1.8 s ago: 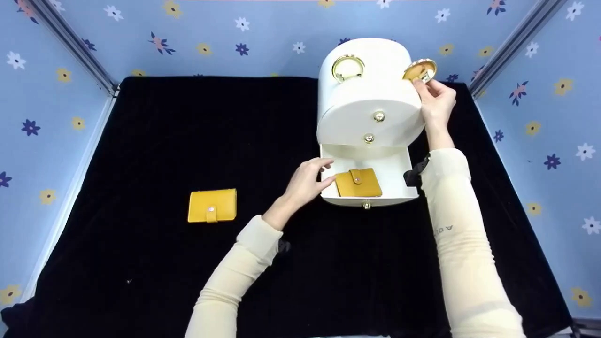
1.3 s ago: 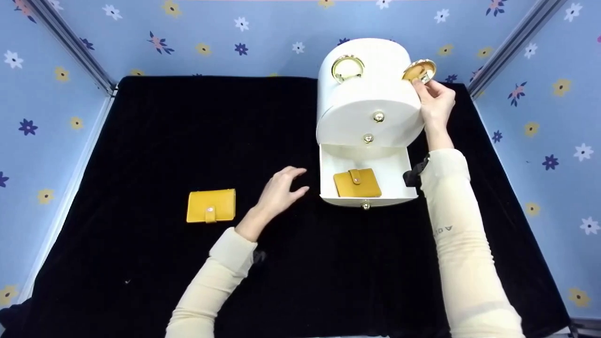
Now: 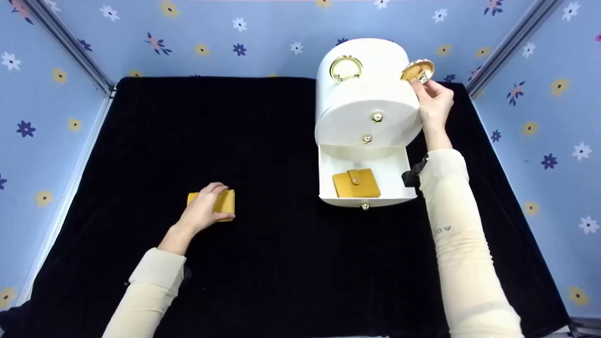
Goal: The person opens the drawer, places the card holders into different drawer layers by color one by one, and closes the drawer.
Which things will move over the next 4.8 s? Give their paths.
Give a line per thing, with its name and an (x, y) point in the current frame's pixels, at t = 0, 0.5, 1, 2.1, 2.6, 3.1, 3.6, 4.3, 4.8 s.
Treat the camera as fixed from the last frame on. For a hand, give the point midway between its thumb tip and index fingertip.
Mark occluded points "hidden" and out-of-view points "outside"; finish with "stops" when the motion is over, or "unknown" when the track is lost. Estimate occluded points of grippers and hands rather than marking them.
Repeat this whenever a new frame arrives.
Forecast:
yellow card holder: (210, 206) (211, 205) (212, 205) (236, 194) (259, 189) (284, 184) (309, 177) (344, 171) (359, 172)
left hand: (225, 197) (220, 201) (220, 200) (240, 188) (263, 183) (287, 177) (314, 172) (348, 166) (363, 168)

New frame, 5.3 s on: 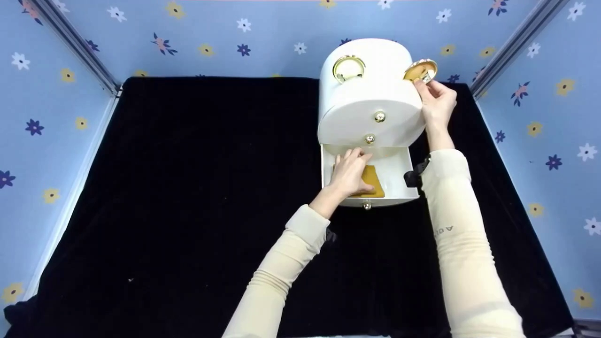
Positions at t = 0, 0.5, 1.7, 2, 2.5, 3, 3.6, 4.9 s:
white drawer with gold knob: (368, 177) (368, 177) (368, 177) (368, 177) (368, 177) (368, 177) (368, 172) (365, 159)
left hand: (366, 167) (368, 169) (368, 209) (365, 214) (363, 213) (361, 210) (362, 200) (359, 170)

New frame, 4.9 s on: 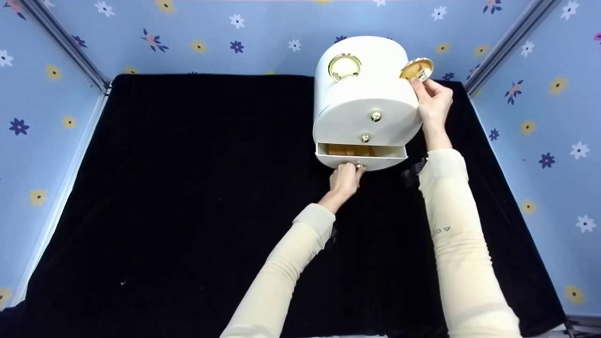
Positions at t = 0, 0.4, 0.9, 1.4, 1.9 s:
left hand: (355, 169) (354, 163) (353, 157) (352, 156) (349, 161)

